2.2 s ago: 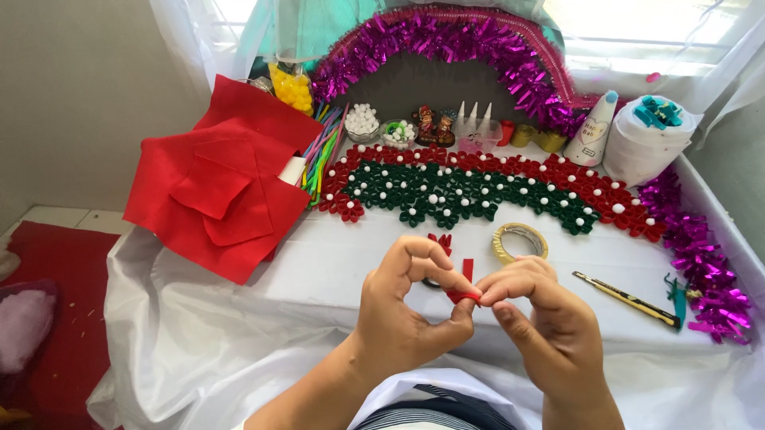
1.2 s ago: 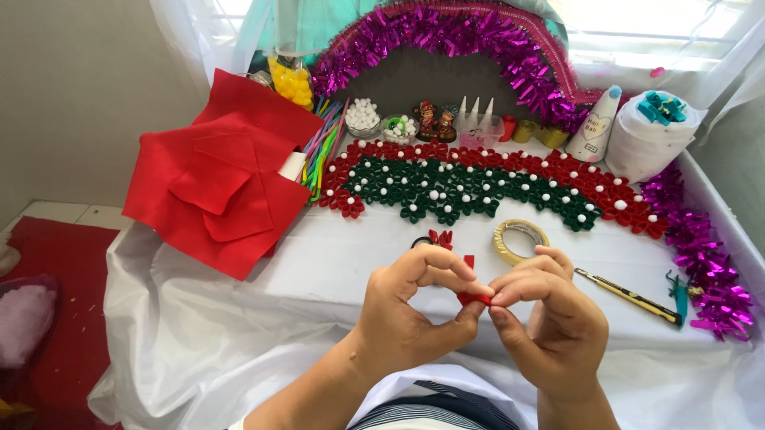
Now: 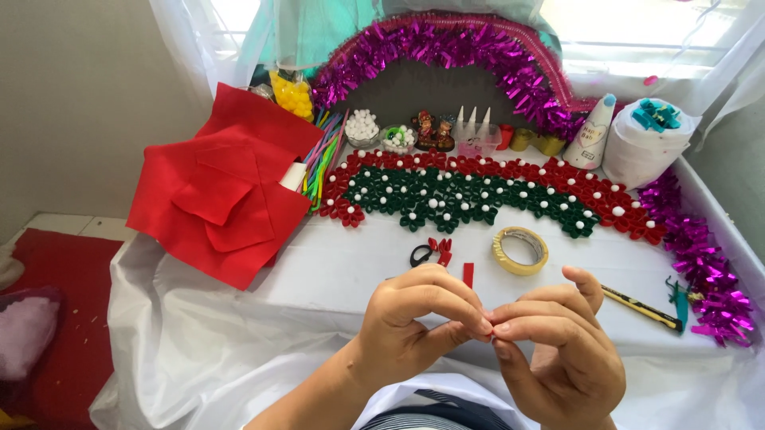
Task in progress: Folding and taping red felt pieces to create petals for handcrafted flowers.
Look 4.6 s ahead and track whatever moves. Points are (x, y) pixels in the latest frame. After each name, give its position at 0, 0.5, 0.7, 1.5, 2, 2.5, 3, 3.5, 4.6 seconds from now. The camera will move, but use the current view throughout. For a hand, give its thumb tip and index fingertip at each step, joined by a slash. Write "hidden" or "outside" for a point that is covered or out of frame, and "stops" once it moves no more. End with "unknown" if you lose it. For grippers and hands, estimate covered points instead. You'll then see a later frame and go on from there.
folded red felt petal: (491, 333) (486, 325) (485, 322) (478, 311) (477, 308) (476, 306) (473, 285) (477, 287) (442, 263)
left hand: (483, 334)/(480, 332) (485, 337)/(481, 334) (482, 338)/(477, 334) (477, 324)/(471, 305) (476, 324)/(471, 307) (477, 322)/(473, 304) (467, 298)/(462, 273) (472, 298)/(476, 269) (436, 266)/(414, 219)
right hand: (491, 336)/(500, 337) (490, 334)/(497, 334) (484, 381)/(488, 334) (494, 318)/(496, 307) (485, 318)/(492, 309) (483, 304)/(495, 307) (520, 284)/(507, 281) (493, 299)/(498, 286) (453, 258)/(452, 257)

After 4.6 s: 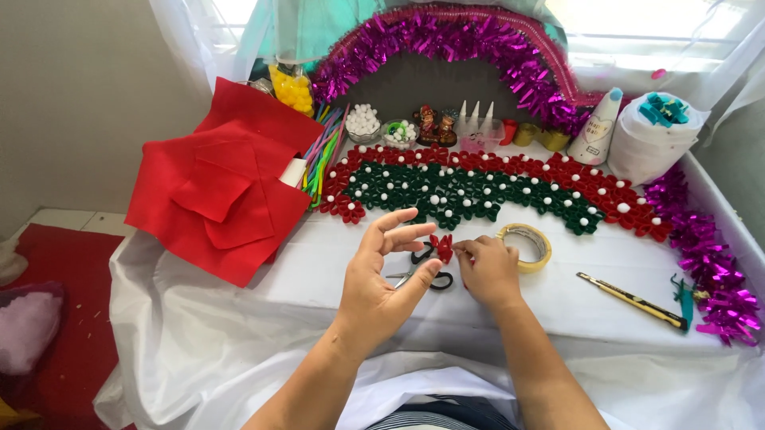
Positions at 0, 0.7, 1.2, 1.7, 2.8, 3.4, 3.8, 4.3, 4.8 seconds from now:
small red felt strip: hidden (474, 263) (487, 315) (482, 313) (472, 302) (472, 302) (464, 309) (469, 322) (452, 289)
left hand: (441, 264)/(418, 214) (447, 268)/(443, 232) (475, 329)/(470, 312) (471, 319)/(459, 307) (477, 319)/(475, 285) (475, 319)/(465, 257) (469, 317)/(462, 256) (473, 328)/(471, 263) (451, 296)/(449, 257)
right hand: (458, 252)/(457, 251) (479, 265)/(492, 259) (493, 312)/(522, 266) (481, 319)/(514, 271) (486, 313)/(522, 288) (490, 313)/(540, 290) (505, 323)/(540, 300) (515, 334)/(531, 297) (496, 336)/(509, 311)

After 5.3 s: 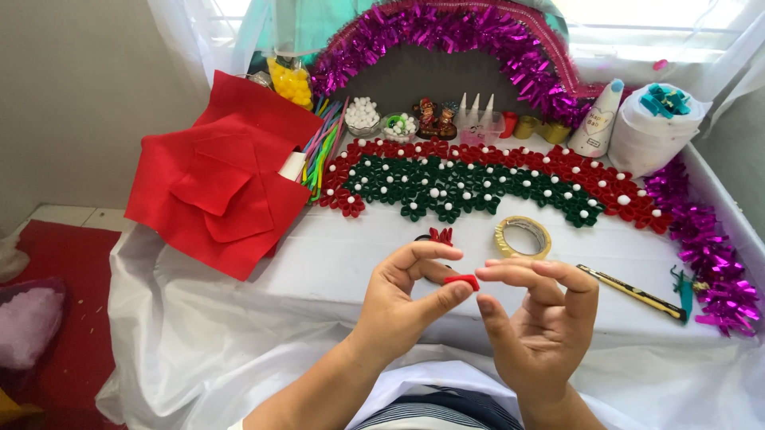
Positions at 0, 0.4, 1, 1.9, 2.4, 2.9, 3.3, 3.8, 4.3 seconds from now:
small red felt strip: (461, 281) (466, 287) (454, 267) (451, 260) (448, 273) stops
roll of yellowish tape: (522, 239) (522, 239) (522, 239) (522, 239) (514, 260) (509, 263) stops
left hand: (465, 294)/(458, 256) (473, 307)/(465, 253) (447, 274)/(447, 250) (445, 268)/(442, 242) (444, 281)/(440, 251) (447, 284)/(441, 259) (447, 285)/(440, 264) stops
right hand: (478, 301)/(540, 270) (484, 301)/(550, 285) (471, 323)/(501, 329) (594, 216)/(603, 206) (523, 248)/(523, 226) (524, 245)/(521, 246) (520, 246)/(520, 244) (535, 231)/(526, 230) (519, 245)/(521, 245)

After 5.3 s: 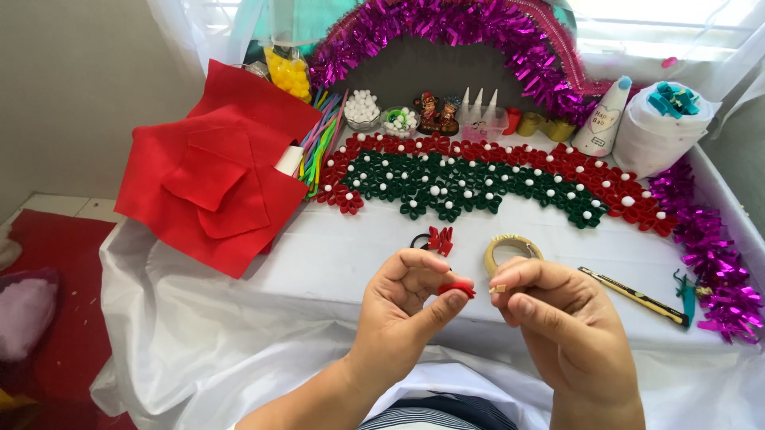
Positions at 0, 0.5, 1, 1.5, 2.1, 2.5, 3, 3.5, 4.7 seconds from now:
small red felt strip: (458, 288) (452, 295) (456, 301) (454, 301) (456, 305) (451, 303) (454, 311) (453, 318) (448, 330)
small piece of clear tape: (497, 289) (490, 298) (478, 302) (478, 302) (477, 302) (475, 299) hidden hidden hidden
left hand: (459, 303)/(445, 270) (460, 317)/(429, 253) (466, 315)/(444, 264) (464, 317)/(433, 261) (470, 321)/(444, 266) (463, 317)/(424, 261) (460, 319)/(412, 263) (455, 319)/(403, 278) (463, 336)/(422, 276)
right hand: (517, 303)/(499, 285) (498, 320)/(491, 300) (484, 318)/(487, 310) (484, 318)/(492, 305) (481, 313)/(486, 304) (476, 313)/(505, 290) (473, 306)/(481, 306) (471, 304)/(474, 305) (472, 339)/(480, 329)

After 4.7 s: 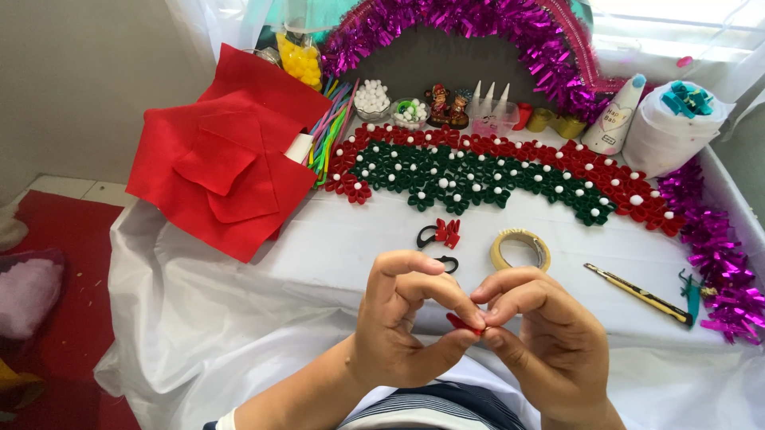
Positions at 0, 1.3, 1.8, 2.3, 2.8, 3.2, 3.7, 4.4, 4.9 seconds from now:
small red felt strip: (464, 324) (487, 335) (470, 282) (458, 240) (446, 246) (446, 246) (449, 249) (437, 256) (427, 251)
black-handled scissors: (427, 251) (427, 251) (427, 251) (427, 251) (427, 251) (409, 250) (377, 234) (360, 241) (360, 241)
left hand: (474, 330)/(436, 270) (483, 352)/(474, 271) (467, 298)/(442, 219) (444, 255)/(408, 201) (429, 243)/(409, 212) (401, 269)/(402, 265) (378, 250)/(382, 237) (440, 275)/(439, 264) (427, 262)/(427, 254)
right hand: (482, 334)/(491, 324) (492, 350)/(502, 318) (485, 302)/(486, 283) (466, 242)/(468, 240) (481, 234)/(490, 212) (502, 271)/(534, 218) (446, 268)/(447, 253) (463, 275)/(470, 249) (532, 233)/(525, 230)

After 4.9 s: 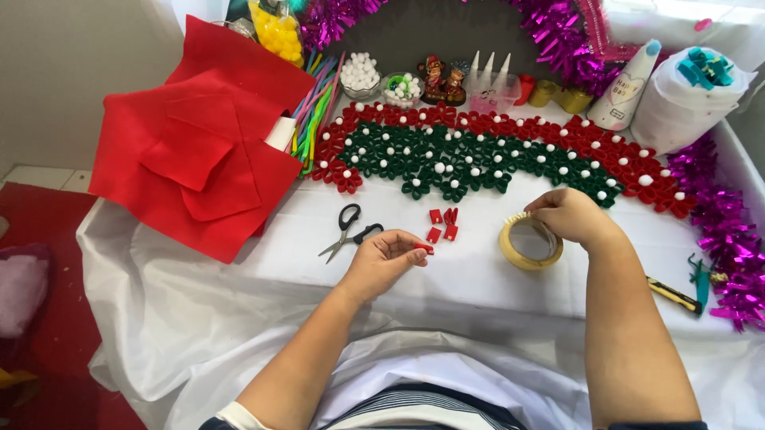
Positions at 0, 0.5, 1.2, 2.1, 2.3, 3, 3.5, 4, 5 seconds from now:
folded red felt petal: (451, 233) (451, 233) (451, 233) (451, 233) (451, 233) (451, 233) (451, 233) (451, 233) (403, 351)
small red felt strip: (424, 248) (424, 248) (438, 243) (449, 275) (451, 273) (454, 287) (461, 278) (438, 262) (436, 188)
small piece of clear tape: hidden hidden (478, 254) (468, 268) (469, 268) (467, 272) (465, 276) (448, 262) (444, 182)
left hand: (425, 253)/(425, 244) (426, 252)/(425, 244) (435, 257)/(437, 242) (457, 287)/(451, 265) (458, 288)/(453, 264) (465, 300)/(461, 276) (454, 285)/(457, 270) (438, 268)/(436, 252) (429, 199)/(430, 182)
right hand: (538, 217)/(530, 214) (534, 216)/(534, 215) (488, 261)/(484, 250) (480, 278)/(481, 266) (480, 279)/(483, 264) (473, 287)/(483, 259) (479, 287)/(498, 254) (472, 250)/(473, 234) (406, 361)/(410, 353)

